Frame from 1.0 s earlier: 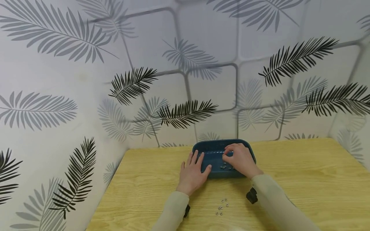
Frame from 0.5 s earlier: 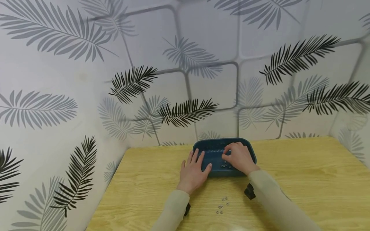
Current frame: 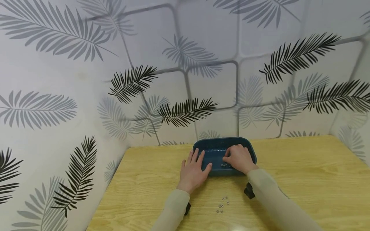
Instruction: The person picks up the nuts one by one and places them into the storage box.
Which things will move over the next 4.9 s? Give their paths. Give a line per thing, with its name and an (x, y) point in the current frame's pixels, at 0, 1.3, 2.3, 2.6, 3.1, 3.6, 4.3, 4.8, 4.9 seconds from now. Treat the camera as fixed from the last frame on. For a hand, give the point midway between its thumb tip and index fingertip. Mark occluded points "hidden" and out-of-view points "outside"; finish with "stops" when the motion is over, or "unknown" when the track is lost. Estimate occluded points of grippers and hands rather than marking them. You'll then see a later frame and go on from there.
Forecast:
right hand: (222, 155) (223, 153) (224, 159) (223, 163) (224, 171) (225, 178) (224, 190) (223, 194) (223, 194)

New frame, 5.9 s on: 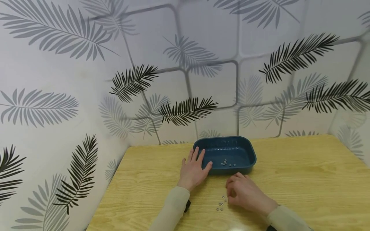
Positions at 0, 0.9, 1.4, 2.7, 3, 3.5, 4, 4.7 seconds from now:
small silver hex nut: (228, 197) (228, 189) (228, 183) (225, 158) (224, 154) (224, 151) (223, 153) hidden
right hand: (227, 192) (226, 185) (225, 179) (223, 157) (222, 153) stops

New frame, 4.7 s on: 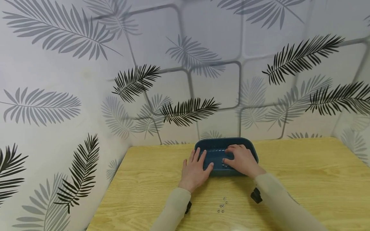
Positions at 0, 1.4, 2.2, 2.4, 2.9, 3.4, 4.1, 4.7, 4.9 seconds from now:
right hand: (222, 153) (224, 163) (223, 176) (223, 177) (222, 183) (223, 190) (223, 195) stops

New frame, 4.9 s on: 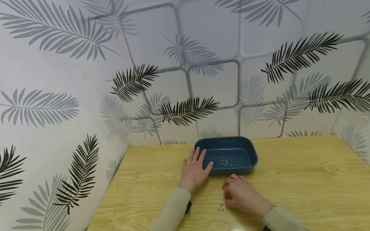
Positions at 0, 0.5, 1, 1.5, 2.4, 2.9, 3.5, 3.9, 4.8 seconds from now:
small silver hex nut: (225, 200) (226, 198) (225, 193) (227, 184) (227, 166) (225, 159) (223, 153) (223, 154) (224, 157)
right hand: (223, 194) (224, 192) (223, 189) (225, 181) (224, 165) (223, 158) (221, 151) (221, 152) (222, 155)

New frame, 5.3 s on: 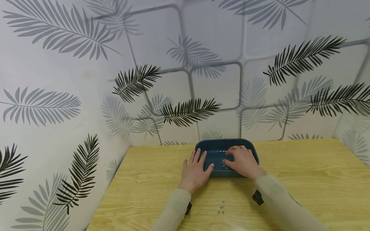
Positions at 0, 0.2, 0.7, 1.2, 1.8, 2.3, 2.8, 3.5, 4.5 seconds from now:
right hand: (223, 156) (223, 156) (224, 158) (224, 163) (222, 170) (221, 178) (220, 186) (220, 195) (219, 197)

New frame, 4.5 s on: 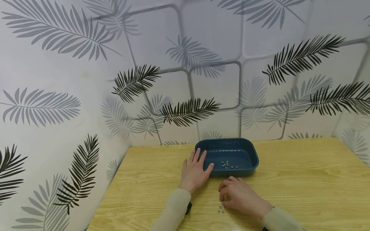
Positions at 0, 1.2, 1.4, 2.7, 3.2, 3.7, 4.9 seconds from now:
small silver hex nut: (223, 202) (225, 200) (225, 199) (227, 185) (228, 176) (228, 165) (225, 154)
right hand: (219, 196) (223, 194) (224, 194) (224, 182) (226, 172) (226, 163) (223, 152)

